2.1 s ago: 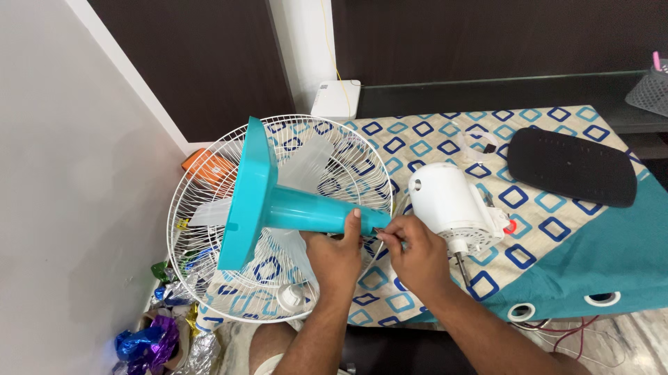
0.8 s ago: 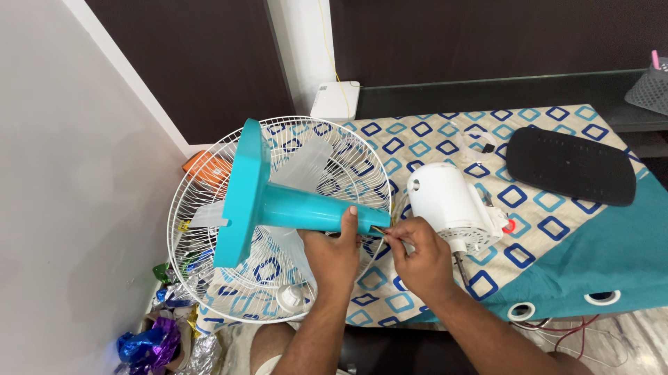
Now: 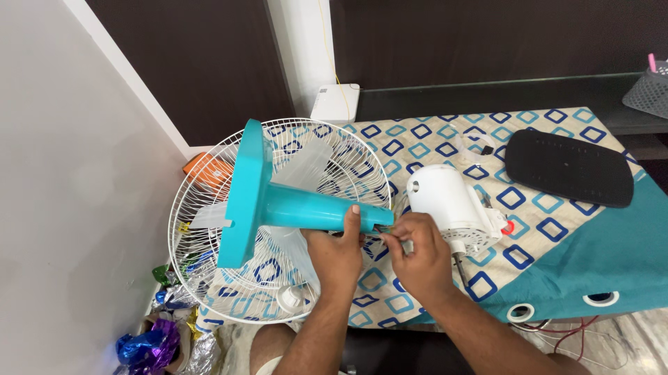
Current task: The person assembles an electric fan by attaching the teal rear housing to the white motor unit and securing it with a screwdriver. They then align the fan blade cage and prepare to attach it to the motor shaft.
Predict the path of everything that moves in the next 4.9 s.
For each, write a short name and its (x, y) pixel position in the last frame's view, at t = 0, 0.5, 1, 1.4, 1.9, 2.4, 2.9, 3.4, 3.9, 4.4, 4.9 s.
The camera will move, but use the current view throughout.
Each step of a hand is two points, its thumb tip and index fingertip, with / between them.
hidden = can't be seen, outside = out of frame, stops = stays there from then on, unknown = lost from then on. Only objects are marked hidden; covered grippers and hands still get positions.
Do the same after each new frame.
teal plastic fan stand: (276, 205) (270, 201) (276, 190) (272, 181) (283, 145) (285, 118) (298, 113) (300, 113) (333, 85) (359, 69) (383, 75)
bundle of motor wires: (383, 230) (379, 224) (382, 205) (386, 197) (388, 176) (386, 155) (392, 156) (397, 153) (417, 149) (436, 147) (389, 127)
left hand: (354, 202)/(327, 205) (348, 202)/(328, 205) (350, 184)/(327, 191) (349, 174)/(329, 181) (358, 148)/(329, 155) (360, 123)/(333, 130) (370, 124)/(339, 129) (370, 121)/(342, 128) (403, 115)/(364, 109) (419, 117)/(379, 107) (437, 137)/(423, 128)
right hand: (382, 235)/(398, 227) (379, 228)/(393, 223) (388, 207)/(390, 206) (380, 219)/(390, 196) (396, 181)/(399, 180) (397, 163)/(394, 159) (399, 166)/(398, 160) (403, 160)/(405, 154) (422, 150)/(438, 137) (424, 151)/(440, 138) (430, 156)/(440, 139)

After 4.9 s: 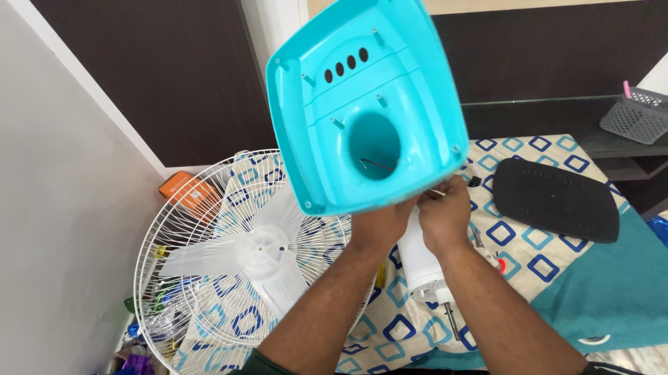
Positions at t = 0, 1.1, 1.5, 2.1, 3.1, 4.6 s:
teal plastic fan stand: (367, 120) (414, 141) (411, 152) (395, 182) (436, 194) (418, 192)
bundle of motor wires: (376, 165) hidden hidden hidden (412, 200) hidden
left hand: (425, 188)/(410, 176) (419, 211)/(416, 195) (412, 212)/(408, 194) (412, 228)/(409, 206) (395, 255)/(395, 225) (403, 220)/(411, 227)

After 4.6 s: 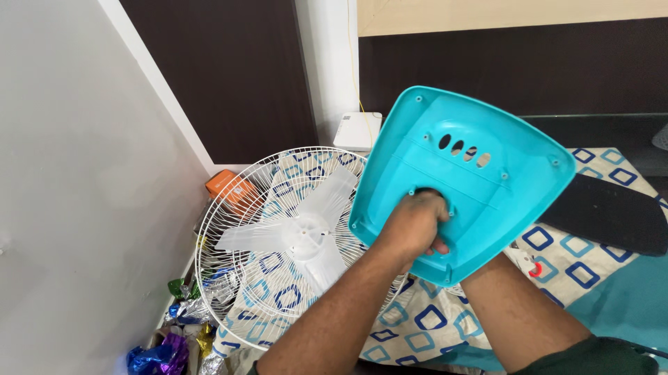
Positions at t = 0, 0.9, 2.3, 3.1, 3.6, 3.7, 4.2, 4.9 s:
teal plastic fan stand: (454, 187) (452, 186) (481, 176) (462, 192) (478, 180) (479, 181) (482, 196) (539, 189)
bundle of motor wires: hidden (429, 208) (453, 218) (436, 213) (466, 220) (471, 222) (505, 227) (552, 225)
left hand: (441, 206)/(448, 215) (428, 211)/(436, 200) (450, 273)/(444, 237) (447, 241)/(420, 238) (467, 252)/(456, 249) (476, 251)/(464, 254) (526, 252)/(512, 256) (582, 260)/(564, 262)
right hand: (449, 177)/(435, 166) (454, 161)/(437, 153) (480, 134)/(458, 128) (490, 132)/(464, 128) (508, 120)/(478, 116) (514, 120)/(482, 116) (555, 152)/(513, 143) (576, 220)/(574, 207)

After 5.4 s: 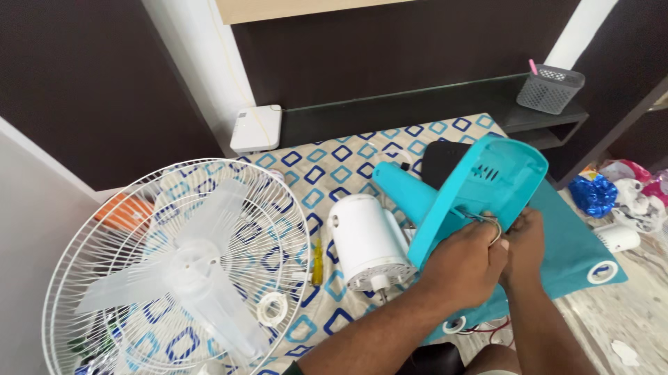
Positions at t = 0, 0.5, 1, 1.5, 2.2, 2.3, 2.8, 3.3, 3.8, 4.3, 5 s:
teal plastic fan stand: (451, 200) (462, 200) (468, 197) (469, 206) (481, 213) (484, 212) (498, 212) (495, 212) (497, 209) (501, 213) (495, 207)
bundle of motor wires: (486, 220) (513, 229) (499, 244) (512, 227) hidden hidden hidden hidden hidden hidden (583, 277)
left hand: (504, 242)/(495, 241) (513, 260)/(503, 252) (485, 264)/(477, 234) (389, 202)/(399, 162) (403, 219)/(403, 178) (404, 223)/(402, 179) (422, 215)/(404, 191) (417, 219)/(402, 205) (417, 217)/(397, 211) (418, 211)/(397, 209) (405, 259)/(395, 198)
right hand: (483, 217)/(509, 214) (515, 222)/(482, 228) (483, 238)/(471, 227) (496, 245)/(488, 228) (485, 239)/(491, 222) (490, 237)/(496, 217) (510, 239)/(512, 213) (544, 216)/(548, 195) (543, 229)/(555, 207) (602, 228)/(597, 220) (528, 211)/(556, 208)

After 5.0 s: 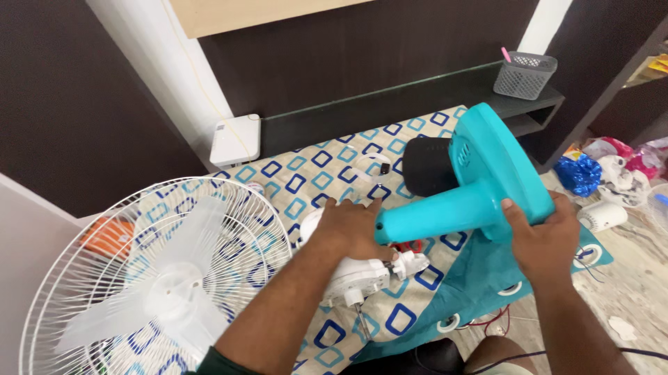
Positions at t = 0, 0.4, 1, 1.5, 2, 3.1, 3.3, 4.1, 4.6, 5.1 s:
teal plastic fan stand: (475, 202) (478, 199) (476, 201) (478, 199) (484, 180) (486, 213) (489, 211) (492, 200) (489, 201) (511, 196)
white fan motor unit: (347, 262) (340, 264) (335, 265) (333, 266) (336, 267) (330, 273) (329, 276) (334, 267) (323, 266) (327, 267)
left hand: (391, 262)/(377, 202) (378, 258)/(374, 211) (377, 258)/(369, 215) (384, 259)/(369, 215) (375, 234)/(361, 199) (378, 260)/(380, 219) (375, 264)/(382, 220) (361, 231)/(366, 212) (404, 286)/(354, 233) (385, 270)/(366, 244)
right hand: (507, 203)/(534, 198) (517, 193)/(538, 187) (562, 179)/(540, 203) (523, 181)/(524, 173) (517, 211)/(525, 193) (454, 228)/(442, 231) (445, 203)/(424, 211) (443, 208)/(420, 210) (439, 211)/(420, 210) (466, 211)/(447, 208)

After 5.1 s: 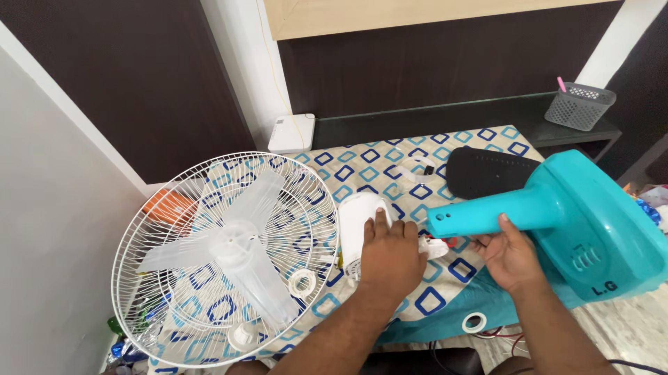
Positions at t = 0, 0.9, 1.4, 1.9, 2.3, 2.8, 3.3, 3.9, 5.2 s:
teal plastic fan stand: (551, 210) (554, 210) (553, 210) (557, 207) (556, 209) (557, 210) (557, 207) (543, 198) (548, 200)
left hand: (422, 257)/(407, 230) (421, 244)/(415, 236) (420, 281)/(416, 239) (424, 264)/(413, 229) (446, 277)/(422, 238) (422, 228)/(415, 220) (413, 222)/(411, 223) (409, 222)/(406, 224) (414, 234)/(405, 222)
right hand: (505, 219)/(486, 215) (514, 222)/(489, 216) (512, 221)/(488, 216) (516, 216)/(490, 214) (513, 221)/(492, 220) (514, 219)/(490, 218) (520, 212)/(491, 208) (507, 203)/(484, 201) (498, 204)/(484, 205)

